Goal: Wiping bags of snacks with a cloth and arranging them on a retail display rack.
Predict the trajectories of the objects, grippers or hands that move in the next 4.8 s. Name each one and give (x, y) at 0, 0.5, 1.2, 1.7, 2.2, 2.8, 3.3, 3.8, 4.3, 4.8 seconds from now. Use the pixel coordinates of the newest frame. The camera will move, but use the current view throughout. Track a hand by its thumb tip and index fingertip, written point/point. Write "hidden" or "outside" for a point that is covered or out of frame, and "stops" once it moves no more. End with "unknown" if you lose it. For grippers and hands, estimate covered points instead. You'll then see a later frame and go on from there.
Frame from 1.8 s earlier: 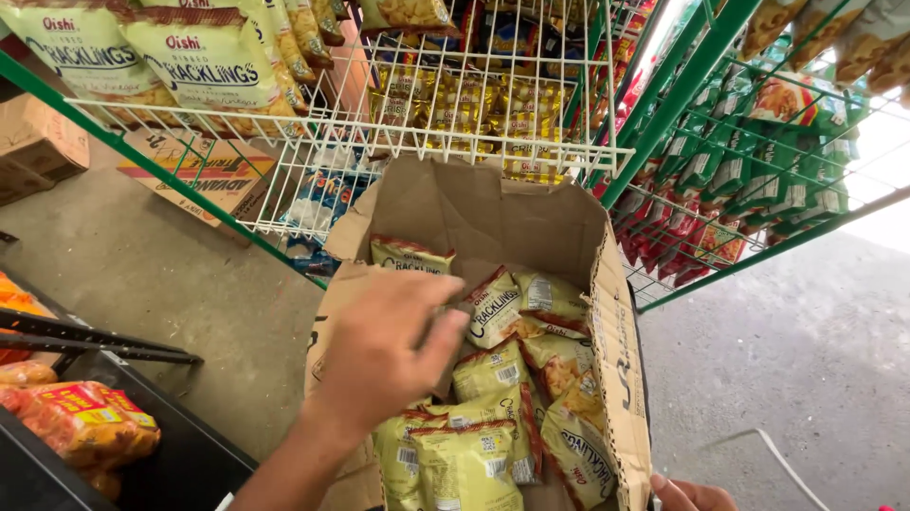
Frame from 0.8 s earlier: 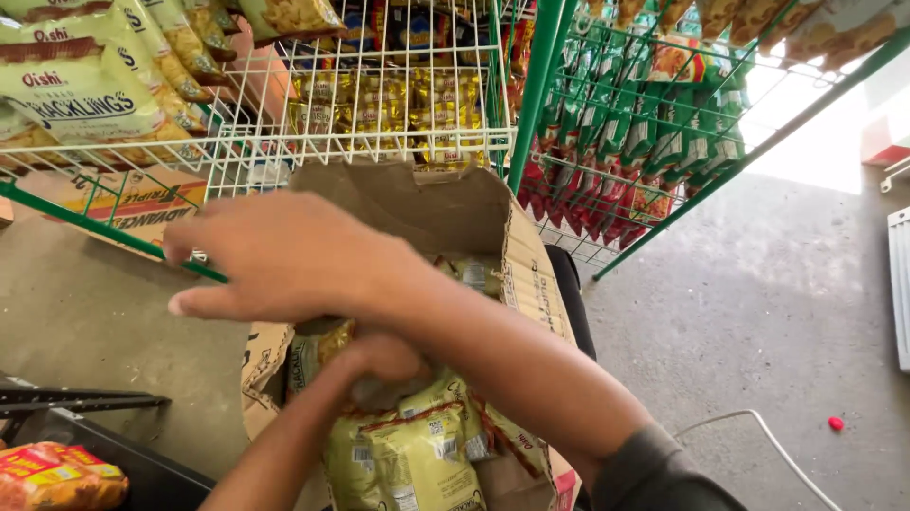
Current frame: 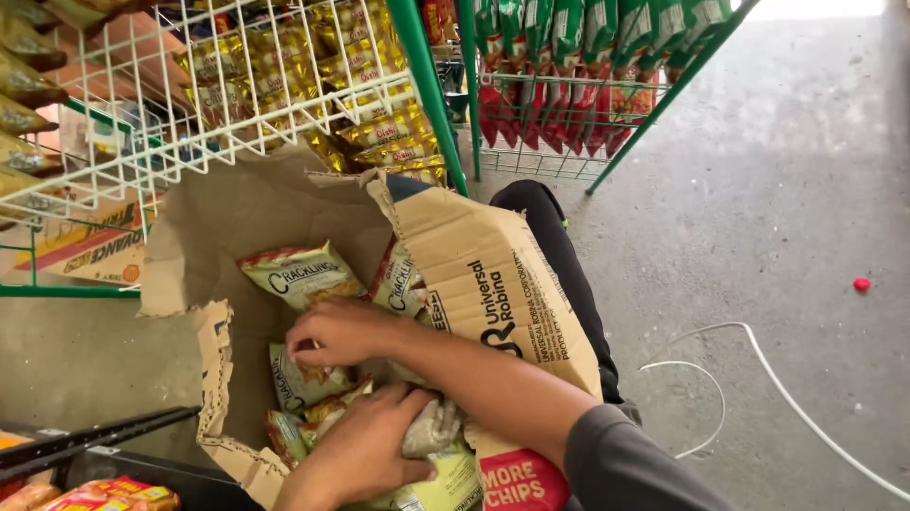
grey-beige wiping cloth: (431, 426) (407, 399) (342, 255) (312, 260) (334, 259) (299, 267) (304, 284) (236, 321) (419, 302) (265, 332)
pale yellow Oishi Cracklings bag: (402, 281) (441, 253) (456, 244) (406, 273) (421, 282) (411, 289) (413, 286) (386, 264) (385, 217) (413, 222)
left hand: (430, 478)/(437, 395) (396, 434)/(407, 388) (378, 272)/(277, 227) (345, 277)/(282, 250) (358, 288)/(317, 260) (323, 289)/(282, 260) (342, 297)/(305, 258) (271, 318)/(222, 300) (418, 332)/(368, 289) (276, 332)/(224, 298)
right hand: (295, 358)/(290, 353) (358, 297)/(349, 297) (445, 206)/(401, 200) (406, 237)/(371, 215) (413, 232)/(383, 219) (412, 252)/(372, 237) (419, 226)/(373, 225) (405, 270)/(388, 228) (429, 229)/(405, 217) (448, 214)/(411, 199)

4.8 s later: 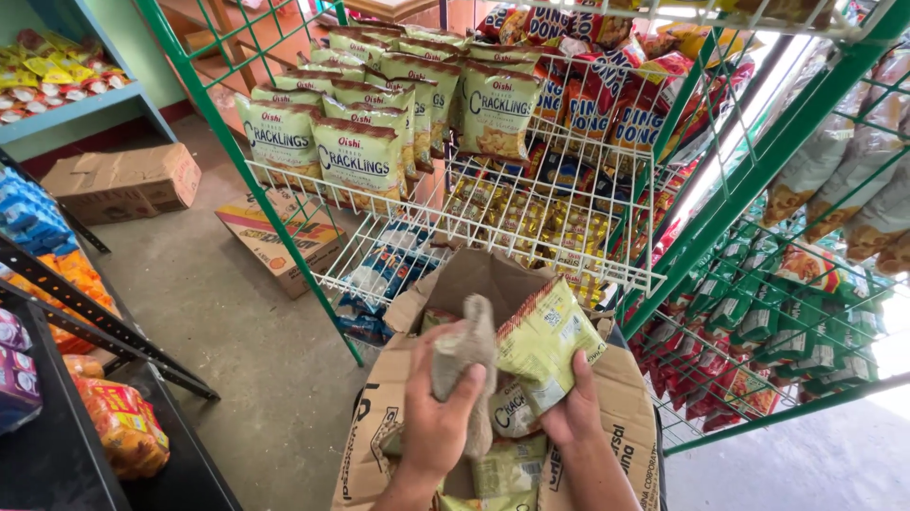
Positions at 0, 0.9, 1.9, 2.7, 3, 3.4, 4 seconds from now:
grey-beige wiping cloth: (466, 358) (507, 361) (479, 347) (461, 342) (479, 353) (515, 366) (509, 364)
pale yellow Oishi Cracklings bag: (547, 345) (533, 319) (530, 331) (528, 367) (546, 348) (490, 329) (489, 332)
left hand: (474, 361)/(454, 324) (503, 374)/(471, 333) (484, 380)/(474, 337) (464, 372)/(446, 329) (484, 378)/(471, 338) (500, 392)/(488, 344) (532, 411)/(541, 383)
right hand: (579, 351)/(546, 330) (539, 359)/(532, 329) (552, 352)/(530, 333) (542, 378)/(528, 345) (558, 365)/(547, 337) (517, 372)/(518, 348) (528, 366)/(515, 354)

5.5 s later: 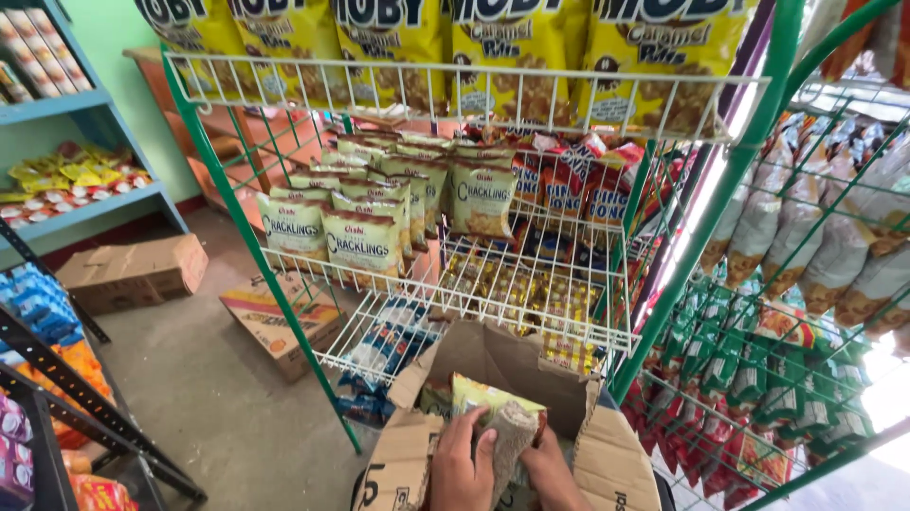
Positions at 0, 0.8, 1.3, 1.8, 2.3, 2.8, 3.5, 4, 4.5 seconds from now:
grey-beige wiping cloth: (509, 434) (444, 411) (454, 432) (438, 425) (419, 426) (445, 427) (429, 421) (426, 424) (419, 424)
pale yellow Oishi Cracklings bag: (483, 400) (519, 406) (513, 436) (500, 407) (520, 409) (520, 408) (510, 409) (505, 409) (502, 408)
left hand: (493, 430)/(483, 407) (435, 416)/(434, 395) (431, 403)/(456, 394) (403, 395)/(441, 393) (390, 408)/(405, 395) (420, 398)/(432, 391) (402, 394)/(425, 389) stops
right hand: (509, 439)/(505, 411) (530, 421)/(531, 397) (523, 431)/(519, 410) (504, 473)/(498, 402) (523, 430)/(532, 393) (517, 425)/(521, 394) (510, 425)/(516, 399) stops

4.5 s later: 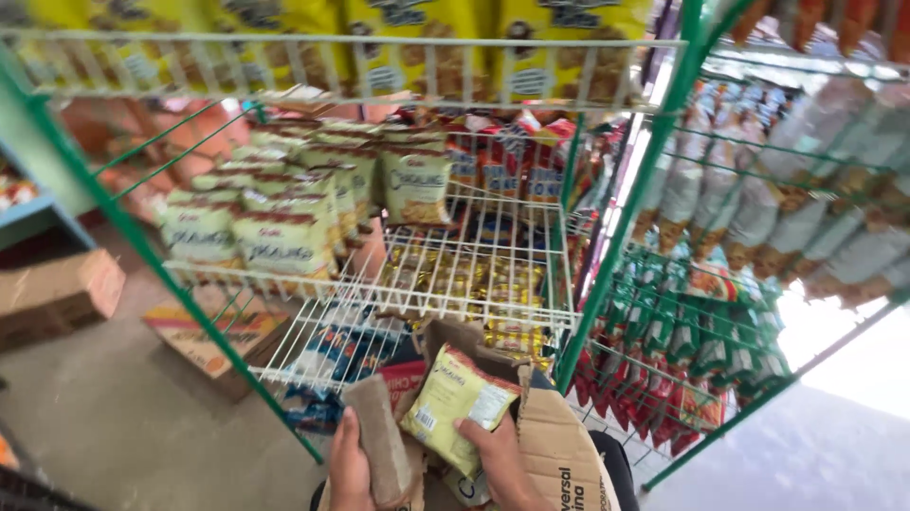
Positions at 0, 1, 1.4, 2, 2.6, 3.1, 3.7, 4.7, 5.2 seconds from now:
grey-beige wiping cloth: (378, 437) (375, 423) (380, 423) (386, 423) (391, 421) (393, 423) (393, 427) (386, 431) (431, 425)
pale yellow Oishi Cracklings bag: (458, 407) (433, 423) (439, 423) (444, 419) (449, 419) (452, 419) (448, 421) (462, 397) (471, 435)
left hand: (351, 411)/(373, 401) (350, 412)/(370, 396) (352, 414)/(376, 395) (361, 414)/(378, 401) (365, 414)/(380, 402) (369, 413)/(385, 399) (369, 414)/(385, 400) (359, 407)/(377, 398) (434, 422)/(415, 406)
right hand: (464, 420)/(470, 391) (439, 448)/(446, 397) (445, 446)/(454, 396) (447, 445)/(455, 398) (445, 445)/(455, 396) (449, 442)/(456, 398) (445, 444)/(455, 400) (459, 427)/(477, 384) (455, 457)/(454, 410)

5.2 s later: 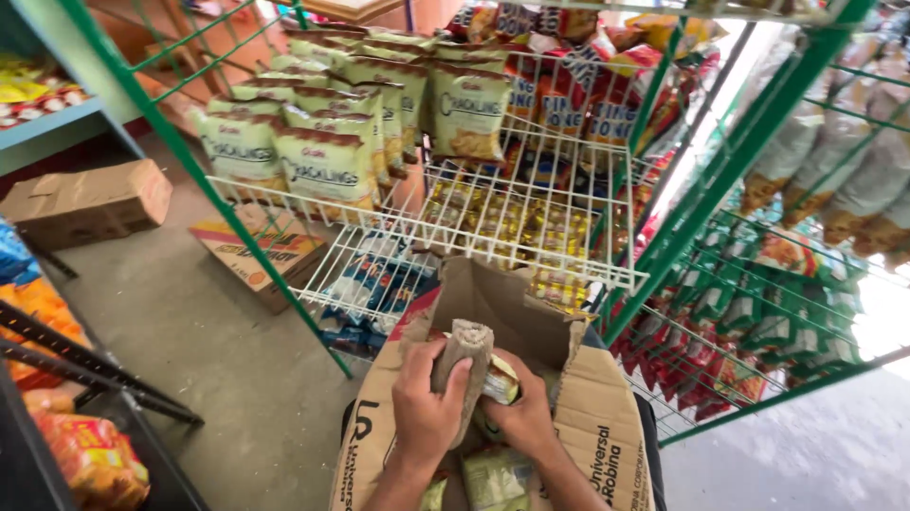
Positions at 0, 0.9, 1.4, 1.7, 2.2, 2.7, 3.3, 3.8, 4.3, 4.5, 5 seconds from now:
grey-beige wiping cloth: (464, 366) (432, 375) (430, 368) (443, 364) (442, 367) (438, 364) (442, 368) (440, 365) (445, 366) (441, 362) (449, 368)
pale yellow Oishi Cracklings bag: (499, 380) (484, 362) (479, 365) (484, 366) stops
left hand: (467, 364)/(449, 345) (423, 354)/(412, 338) (434, 356)/(419, 341) (454, 366)/(433, 344) (455, 367)/(435, 345) (452, 364)/(432, 343) (456, 365)/(437, 343) (453, 361)/(435, 342) (458, 364)/(436, 342) (451, 361)/(433, 341) (461, 371)/(441, 350)

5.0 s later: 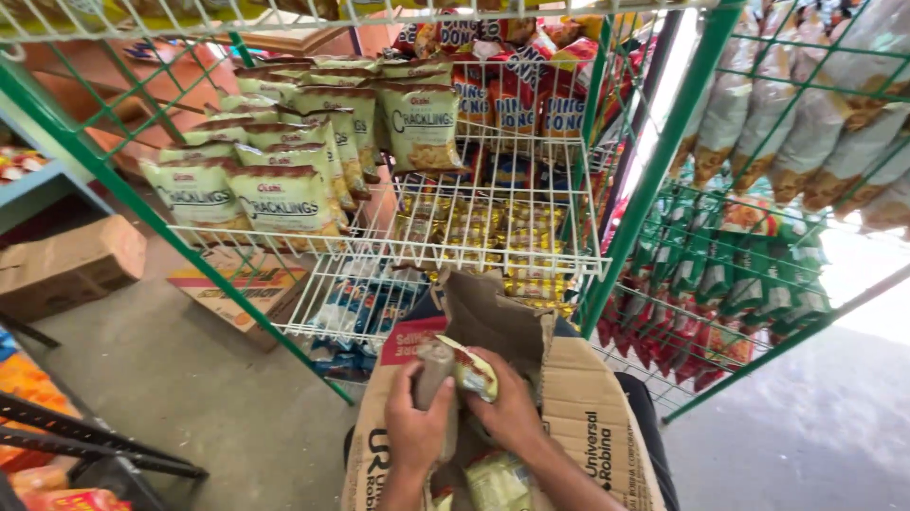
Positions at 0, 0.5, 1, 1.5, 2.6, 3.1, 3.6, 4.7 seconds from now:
grey-beige wiping cloth: (434, 380) (417, 373) (437, 385) (446, 391) (466, 396) (469, 404) (414, 385) (392, 397)
pale yellow Oishi Cracklings bag: (471, 369) (464, 384) (473, 383) (474, 380) (452, 362) (447, 367) (464, 392) (483, 371)
left hand: (446, 382)/(424, 364) (428, 380)/(405, 367) (435, 388)/(417, 375) (445, 394)/(425, 384) (472, 407)/(456, 390) (466, 410)/(450, 392) (425, 387)/(405, 377) (384, 384)/(372, 373)
right hand: (468, 398)/(469, 352) (467, 408)/(462, 364) (467, 406)/(461, 365) (474, 405)/(466, 363) (473, 398)/(469, 359) (468, 410)/(463, 371) (459, 420)/(451, 380) (475, 394)/(477, 365)

